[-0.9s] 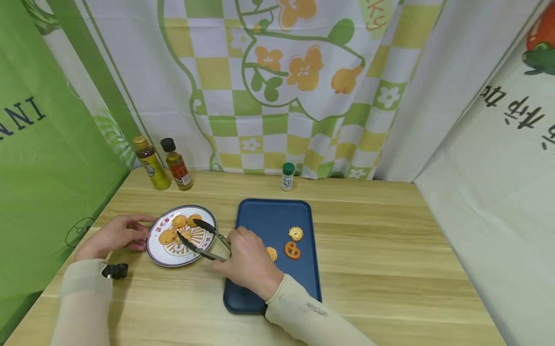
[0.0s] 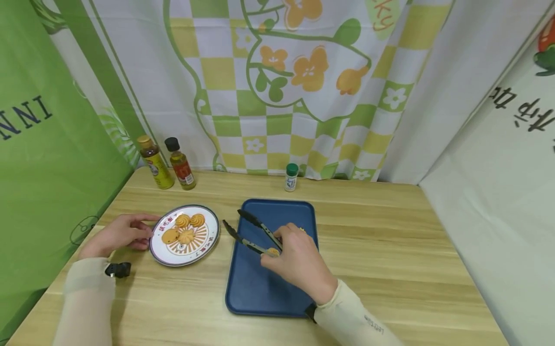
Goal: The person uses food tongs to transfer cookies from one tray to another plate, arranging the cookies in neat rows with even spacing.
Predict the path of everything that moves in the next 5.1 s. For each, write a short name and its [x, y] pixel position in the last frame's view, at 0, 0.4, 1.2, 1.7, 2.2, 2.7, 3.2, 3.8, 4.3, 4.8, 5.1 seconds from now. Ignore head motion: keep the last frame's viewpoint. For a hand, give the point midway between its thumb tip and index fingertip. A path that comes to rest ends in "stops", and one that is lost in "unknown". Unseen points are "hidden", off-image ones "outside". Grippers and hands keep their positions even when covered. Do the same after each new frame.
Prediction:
black-tipped metal food tongs: [258, 239] [286, 233] [320, 245] [327, 249] [325, 251] [324, 250] [319, 246] [315, 246] [314, 242] [299, 236] [278, 235]
pale yellow ring cookie: [299, 235] [299, 235] [299, 235] [299, 235] [299, 235] [301, 233] [294, 233] [295, 233] [294, 227] [279, 222] [256, 221]
right hand: [273, 246] [298, 244] [332, 254] [340, 261] [340, 263] [339, 262] [335, 258] [330, 256] [327, 251] [313, 245] [291, 243]

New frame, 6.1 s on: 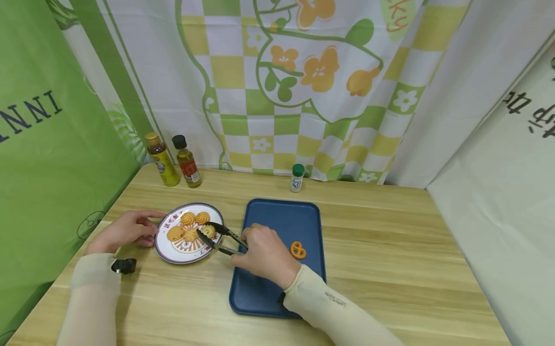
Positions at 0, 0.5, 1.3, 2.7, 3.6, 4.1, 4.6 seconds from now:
black-tipped metal food tongs: [228, 242] [227, 242] [253, 248] [307, 280] [300, 276] [282, 267] [251, 262]
golden swirl cookie: [276, 257] [276, 257] [276, 257] [276, 256] [270, 252] [252, 245] [220, 243]
right hand: [242, 250] [242, 250] [270, 256] [321, 292] [314, 287] [296, 276] [266, 271]

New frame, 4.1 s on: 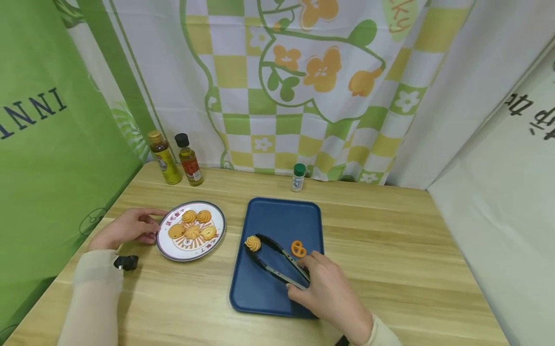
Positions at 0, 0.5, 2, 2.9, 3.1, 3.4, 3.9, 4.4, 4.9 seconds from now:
black-tipped metal food tongs: [283, 265] [251, 261] [207, 258] [260, 262] [274, 262] [291, 267] [317, 274] stops
golden swirl cookie: [252, 243] [221, 242] [180, 245] stops
right hand: [296, 275] [267, 269] [228, 268] [277, 272] [289, 273] [305, 279] [330, 286] [337, 291] [335, 288]

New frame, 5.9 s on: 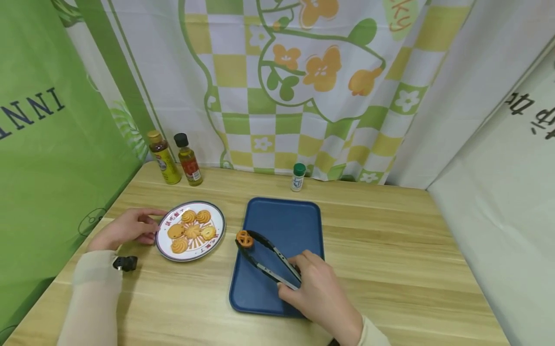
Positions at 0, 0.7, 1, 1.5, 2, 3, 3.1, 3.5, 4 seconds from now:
black-tipped metal food tongs: [271, 263] [224, 256] [219, 258] [222, 259] [246, 251] [322, 239] [331, 239] [365, 242] [375, 247]
pretzel-shaped cookie: [245, 238] [199, 240] [196, 243] stops
right hand: [287, 274] [243, 263] [238, 263] [242, 266] [264, 260] [336, 251] [343, 251] [373, 254] [383, 259]

